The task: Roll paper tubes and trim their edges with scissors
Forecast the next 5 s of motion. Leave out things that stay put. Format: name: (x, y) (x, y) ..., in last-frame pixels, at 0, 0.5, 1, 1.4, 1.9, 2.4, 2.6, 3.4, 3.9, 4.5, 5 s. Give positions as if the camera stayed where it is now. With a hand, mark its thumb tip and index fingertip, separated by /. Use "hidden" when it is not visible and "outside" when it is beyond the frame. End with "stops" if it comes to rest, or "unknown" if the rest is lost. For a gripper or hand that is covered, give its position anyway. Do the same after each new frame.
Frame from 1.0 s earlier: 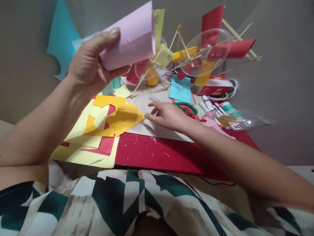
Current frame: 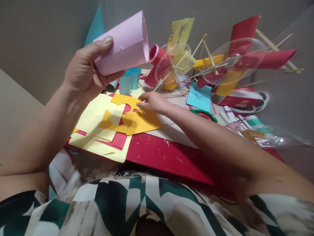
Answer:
pink paper tube: (123, 45) (113, 52) (147, 48) (154, 53) (147, 65) (167, 69) (168, 66) hidden hidden (171, 112) (171, 113)
yellow paper with round cutouts: (123, 111) (123, 104) (177, 141) (154, 144) (178, 151) (174, 158) (161, 150) (163, 143) (167, 142) stops
yellow rectangular paper: (144, 121) (144, 121) (144, 121) (138, 123) (145, 127) (145, 127) (134, 121) (139, 126) stops
left hand: (109, 42)/(116, 37) (104, 49)/(110, 41) (145, 54)/(148, 43) (154, 62)/(150, 50) (144, 68)/(149, 61) (160, 77)/(162, 67) (164, 71)/(168, 63) unknown
right hand: (138, 105)/(138, 102) (134, 95)/(134, 96) (196, 129)/(194, 124) (167, 127)/(160, 117) (185, 128)/(183, 125) (169, 141)/(164, 135) (150, 131)/(143, 123) (188, 145)/(177, 135) (185, 146)/(177, 135) stops

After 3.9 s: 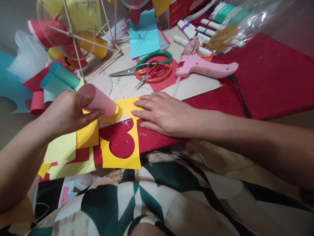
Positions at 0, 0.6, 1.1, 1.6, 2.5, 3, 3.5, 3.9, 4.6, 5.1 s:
pink paper tube: hidden (101, 102) (102, 103) (103, 104) (97, 112) (97, 111) (98, 112) (91, 112) (99, 105) (98, 106)
yellow paper with round cutouts: (122, 131) (121, 132) (121, 132) (124, 137) (127, 139) (126, 136) (127, 136) (116, 140) stops
right hand: (140, 123)/(132, 114) (140, 124)/(132, 114) (140, 123)/(132, 114) (140, 125)/(134, 116) (101, 118)/(104, 117) (103, 116)/(105, 119) (102, 115)/(103, 120) (98, 113)/(87, 105) (101, 113)/(87, 93) (72, 110)/(52, 84)

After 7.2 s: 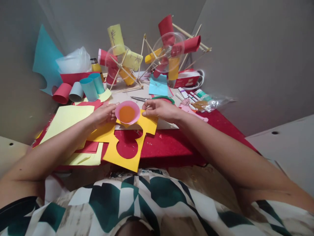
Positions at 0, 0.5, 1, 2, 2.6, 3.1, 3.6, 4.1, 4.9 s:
pink paper tube: hidden (117, 108) (100, 94) (83, 82) (87, 85) (89, 86) (90, 88) (90, 88) (97, 88)
yellow paper with round cutouts: (130, 138) (136, 130) (127, 113) (117, 91) (115, 87) (112, 86) (109, 77) (116, 78) (127, 78)
large orange and green scissors: (157, 100) (157, 100) (157, 102) hidden (159, 102) (170, 95) (154, 117) (137, 116) (141, 118)
small red scissors: (160, 107) (160, 107) (160, 107) (146, 99) (135, 103) stops
right hand: (142, 115)/(144, 113) (150, 96)/(149, 99) (164, 105)/(160, 103) (148, 100)/(150, 102) (161, 107)/(162, 101) (171, 100)/(173, 99) (142, 118)/(145, 126) (126, 114)/(135, 123) (132, 111)/(139, 121)

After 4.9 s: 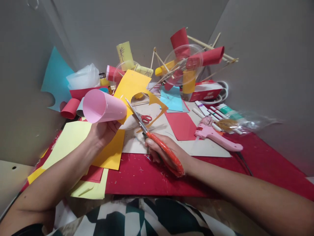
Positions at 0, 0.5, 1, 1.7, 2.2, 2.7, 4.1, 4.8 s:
pink paper tube: (104, 107) (104, 108) (106, 112) (106, 115) (112, 117) hidden (124, 188) (122, 112)
yellow paper with round cutouts: (137, 97) (139, 97) (140, 99) (143, 103) (147, 109) hidden (179, 117) (179, 117)
large orange and green scissors: (152, 140) (152, 140) (152, 138) (153, 139) (157, 138) (152, 140) (168, 133) (166, 131)
left hand: (114, 108)/(112, 99) (113, 109)/(111, 99) (115, 108)/(114, 100) (115, 116)/(113, 112) (122, 123)/(117, 121) unknown
right hand: (144, 139)/(151, 148) (143, 140)/(150, 149) (145, 141)/(149, 148) (145, 140)/(150, 150) (146, 137)/(157, 154) (140, 144)/(154, 151) (158, 121)/(160, 141) (157, 122)/(158, 140)

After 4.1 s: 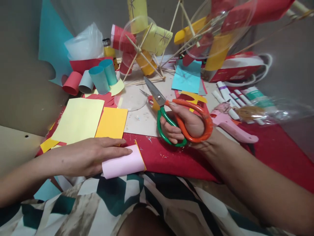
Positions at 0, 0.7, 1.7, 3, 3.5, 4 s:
pink paper tube: (123, 163) (126, 90) (126, 89) (130, 89) stops
left hand: (105, 162)/(131, 153) (122, 80)/(118, 88) (137, 92)/(115, 57) (129, 93)/(130, 90) (131, 93)/(129, 92) (132, 93)/(127, 96)

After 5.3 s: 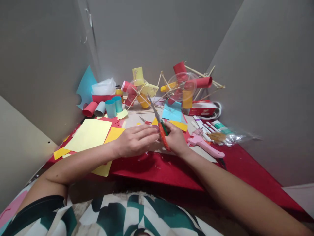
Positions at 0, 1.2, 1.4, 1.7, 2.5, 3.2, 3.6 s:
pink paper tube: (154, 130) (146, 131) (140, 124) (128, 121) (123, 118) (141, 132) (148, 130)
large orange and green scissors: (161, 126) (169, 128) (173, 125) (166, 125) (161, 127) (153, 123) (163, 123)
left hand: (152, 142)/(158, 138) (138, 121)/(143, 123) (133, 117)/(142, 120) (128, 113)/(138, 118) (125, 118)/(133, 118) (132, 123)/(138, 124) (135, 121)/(140, 126)
right hand: (157, 133)/(159, 130) (155, 131)/(160, 132) (159, 126)/(163, 129) (153, 129)/(161, 130) (152, 129)/(159, 134) (145, 131)/(155, 129) (156, 131)/(160, 127)

